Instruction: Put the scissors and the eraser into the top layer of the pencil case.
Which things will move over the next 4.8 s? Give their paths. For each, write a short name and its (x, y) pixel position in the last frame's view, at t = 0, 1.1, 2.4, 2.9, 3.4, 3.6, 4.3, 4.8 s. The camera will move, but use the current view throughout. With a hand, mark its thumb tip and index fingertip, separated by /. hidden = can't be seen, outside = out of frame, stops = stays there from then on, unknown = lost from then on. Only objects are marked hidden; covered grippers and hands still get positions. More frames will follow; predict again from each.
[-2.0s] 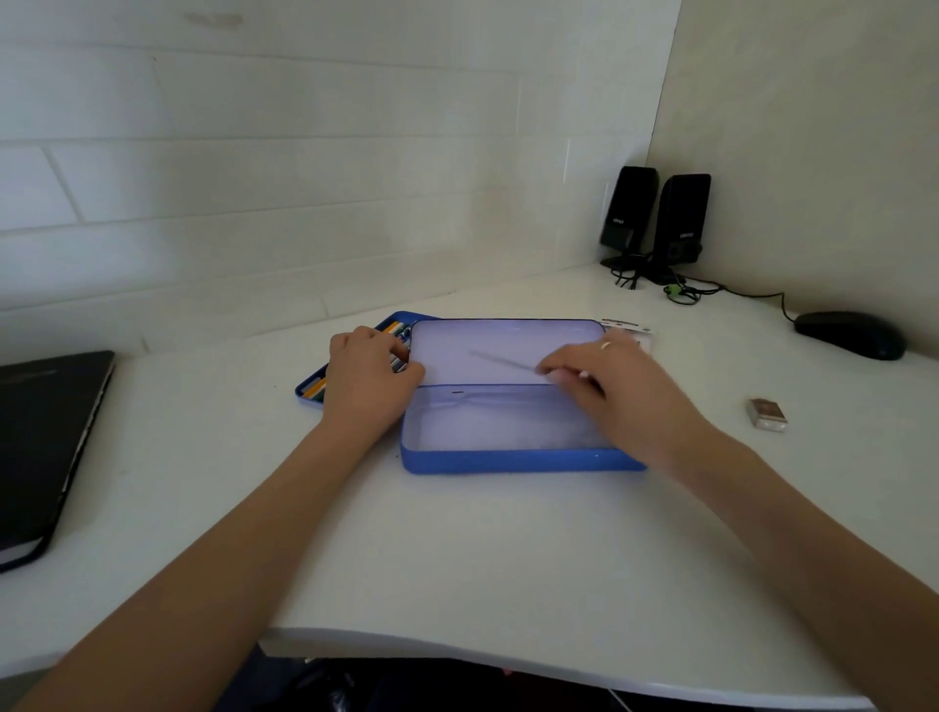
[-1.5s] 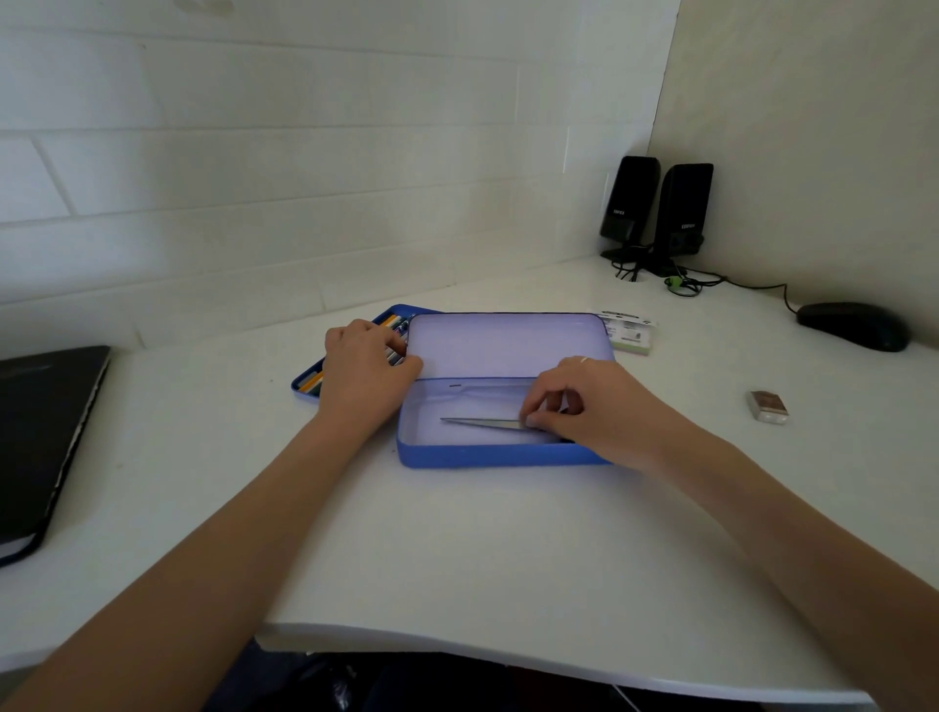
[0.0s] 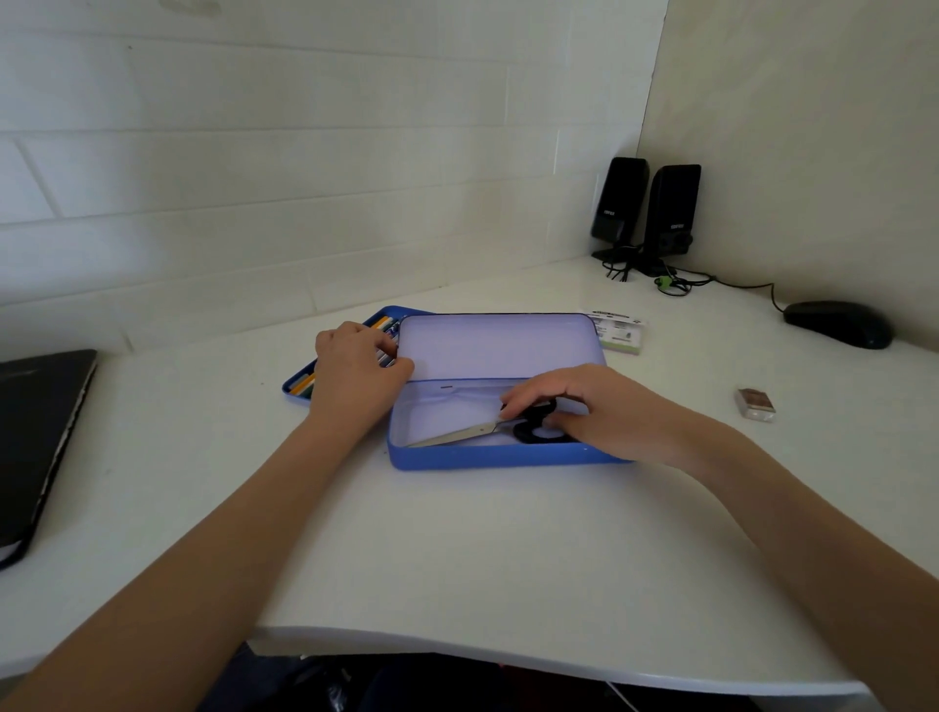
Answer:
blue tin pencil case: (502, 411) (502, 411) (502, 423) (502, 424) (474, 419) stops
small brown and white eraser: (756, 404) (670, 386) (579, 414) stops
white 2B eraser: hidden hidden hidden hidden hidden (596, 312) (580, 449) (570, 440)
left hand: (397, 357)/(397, 356) (395, 359)/(393, 358) (395, 368)/(386, 369) (400, 375)/(386, 374) (383, 358)/(372, 355) stops
right hand: (546, 420)/(502, 414) (651, 363)/(639, 349) (604, 342)/(599, 343) (587, 346)/(557, 321) (589, 351)/(566, 351) (602, 300)/(584, 290) (553, 449)/(550, 449) (549, 453)/(526, 398)

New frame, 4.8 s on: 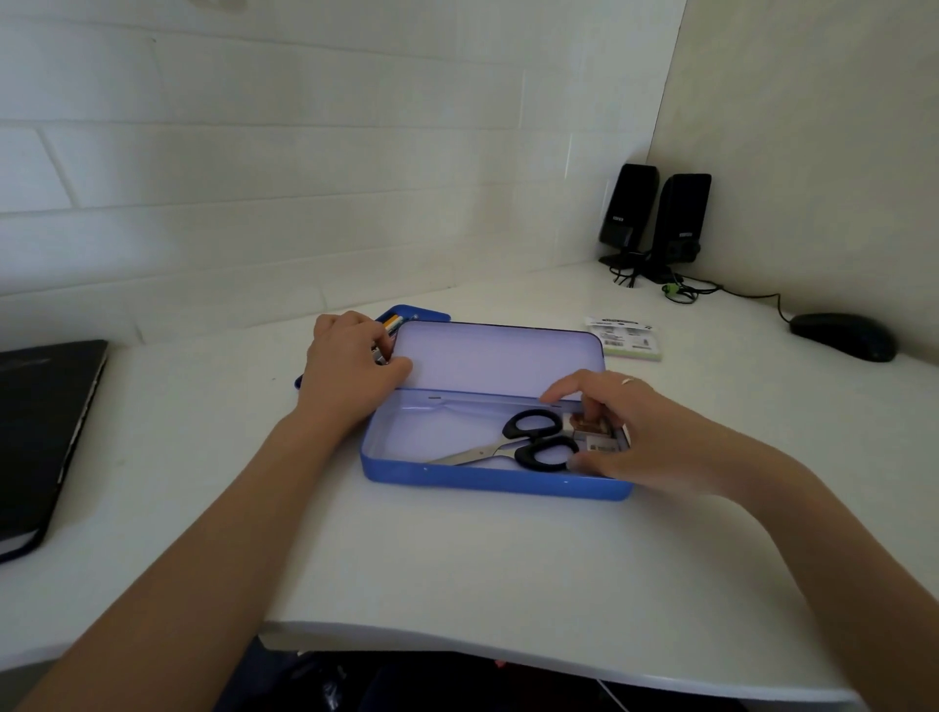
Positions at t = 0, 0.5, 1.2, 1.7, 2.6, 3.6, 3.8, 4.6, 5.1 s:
black-handled scissors: (506, 448) (510, 450) (492, 448) (512, 462) (531, 453) stops
packet of sticky notes: (625, 339) (625, 339) (625, 339) (625, 339) hidden (453, 409) (458, 413) (451, 430) (448, 433)
left hand: (396, 357)/(390, 355) (398, 359)/(394, 355) (398, 358)/(393, 355) (399, 358)/(393, 354) (423, 360)/(414, 347) (418, 363)/(416, 330) (422, 367)/(421, 339) (418, 361)/(426, 342) (436, 352)/(442, 341)
right hand: (561, 456)/(540, 401) (571, 459)/(532, 412) (541, 461)/(526, 432) (563, 462)/(566, 456) (577, 342)/(587, 308) (434, 440)/(420, 415) (439, 441)/(435, 414) (509, 403)/(486, 408) (520, 397)/(512, 408)

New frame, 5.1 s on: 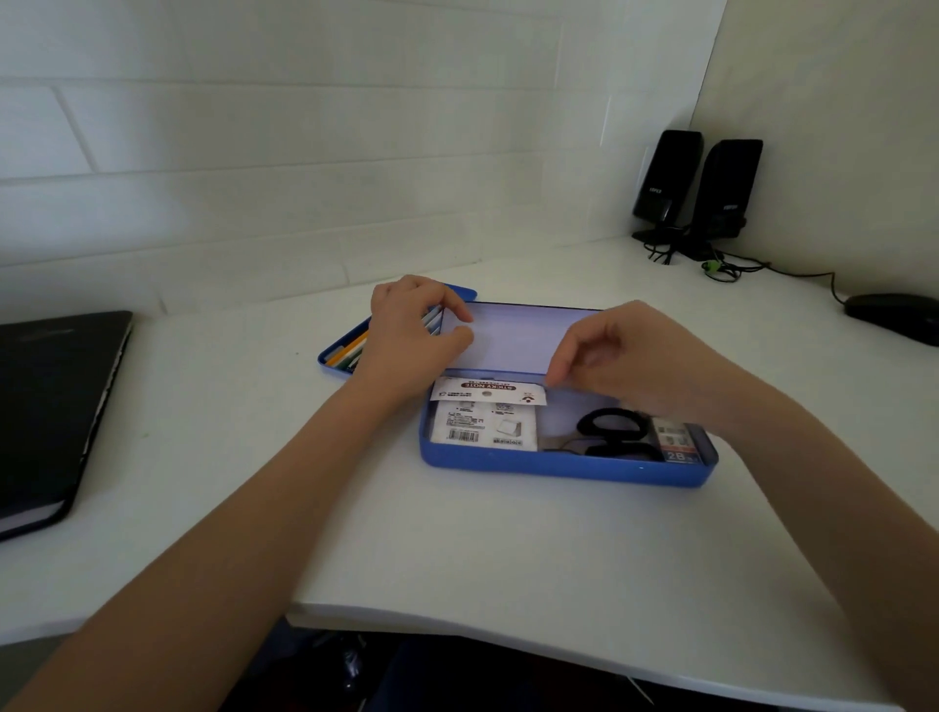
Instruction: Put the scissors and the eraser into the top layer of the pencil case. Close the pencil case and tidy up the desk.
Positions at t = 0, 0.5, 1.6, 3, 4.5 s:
blue tin pencil case: (563, 411) (563, 411) (567, 411) (583, 401) (574, 396)
packet of sticky notes: (487, 414) (489, 423) (515, 418) (515, 418) hidden
blue inner tray with pencils: (393, 330) (393, 330) (393, 330) (572, 369) (582, 405)
clear gel pen with black grip: hidden hidden hidden (554, 368) (557, 394)
clear gel pen with black grip: hidden hidden hidden (563, 378) (562, 409)
left hand: (464, 328)/(471, 317) (534, 395)/(553, 365) (449, 313)/(442, 298) (531, 414)/(543, 316) (473, 348)/(484, 331)
right hand: (556, 377)/(548, 389) (562, 444)/(558, 428) (633, 347)/(643, 333) (667, 339)/(640, 329) (647, 314)/(646, 310)

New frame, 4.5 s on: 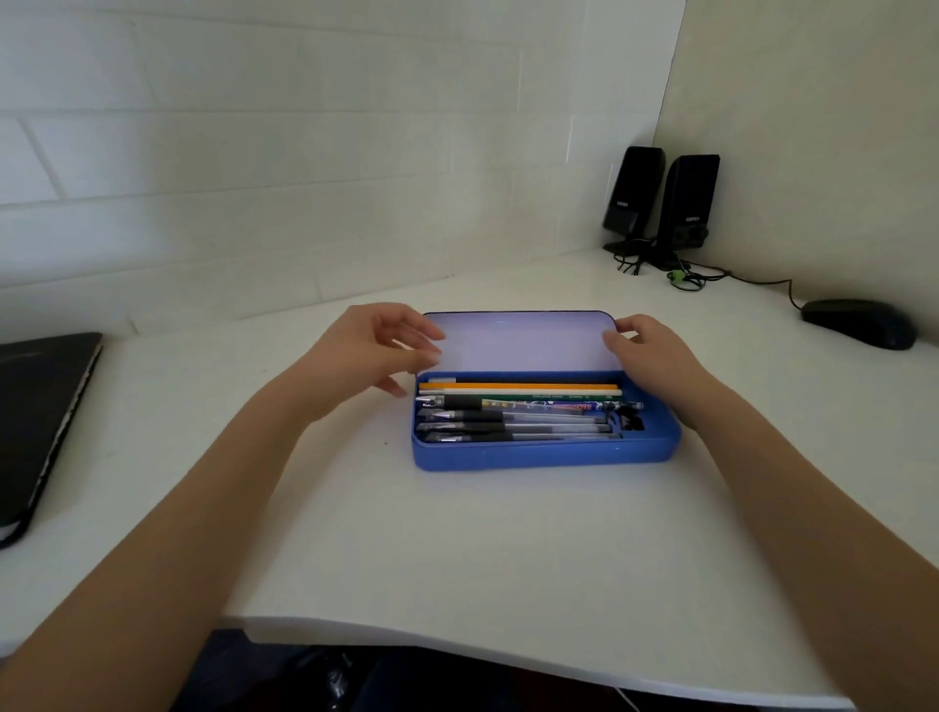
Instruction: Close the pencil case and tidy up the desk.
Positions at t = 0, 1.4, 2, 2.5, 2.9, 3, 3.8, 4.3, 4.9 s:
blue tin pencil case: (537, 405) (519, 410) stops
clear gel pen with black grip: (516, 404) (489, 405) (498, 404) (499, 396) (498, 401) (498, 408) (499, 416) stops
clear gel pen with black grip: (516, 417) (516, 417) (497, 420) (498, 407) (498, 410) (497, 411) (499, 422) (497, 425) (493, 430)
left hand: (435, 361)/(445, 344) (421, 396)/(443, 374) (434, 404)/(435, 399) (437, 405)/(453, 394) (433, 403)/(447, 401) (424, 406)/(439, 404) (434, 408)/(425, 415) (431, 411)/(413, 415) (424, 417)/(424, 413)
right hand: (605, 324)/(606, 321) (489, 401)/(492, 403) (515, 416)/(523, 417) (540, 404)/(534, 405) (523, 422)/(510, 403) (518, 419)/(513, 407) (505, 418)/(512, 420) (507, 415)/(507, 420) (563, 437)/(580, 440)

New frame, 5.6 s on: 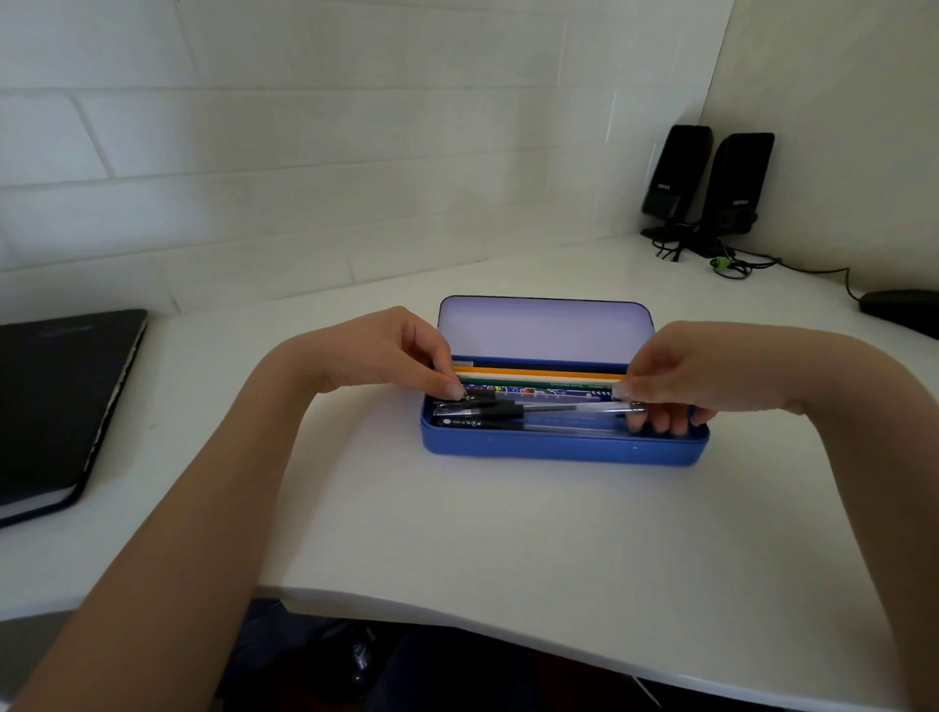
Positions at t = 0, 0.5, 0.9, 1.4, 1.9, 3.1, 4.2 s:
left hand: (462, 404)/(456, 397) (463, 398)/(456, 398) (465, 352)/(459, 360) (464, 377)/(460, 379) (462, 384)/(465, 380) (461, 377)/(459, 368) (454, 366)/(430, 365)
right hand: (602, 385)/(629, 431) (601, 419)/(612, 424) (611, 419)/(639, 411) (610, 426)/(646, 433) (610, 424)/(635, 435) (600, 402)/(625, 409) (647, 405)/(689, 398)

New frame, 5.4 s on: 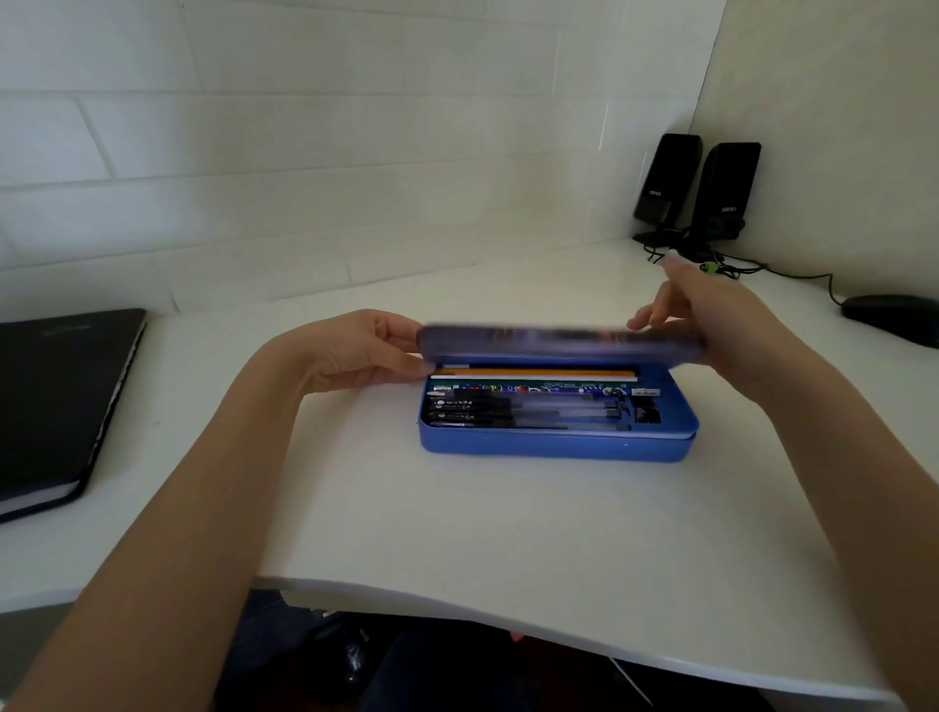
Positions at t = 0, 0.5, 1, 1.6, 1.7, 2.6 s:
blue tin pencil case: (556, 396) (554, 409) (532, 421) (436, 396) (384, 381) (241, 308)
left hand: (425, 387)/(456, 357) (495, 348)/(509, 359) (516, 376)/(516, 361) (441, 417)/(420, 347) (386, 401)/(368, 336) (219, 329)/(206, 282)
right hand: (661, 253)/(649, 313) (568, 333)/(586, 374) (567, 359)/(565, 372) (453, 404)/(440, 351) (396, 389)/(384, 342) (255, 312)/(237, 281)

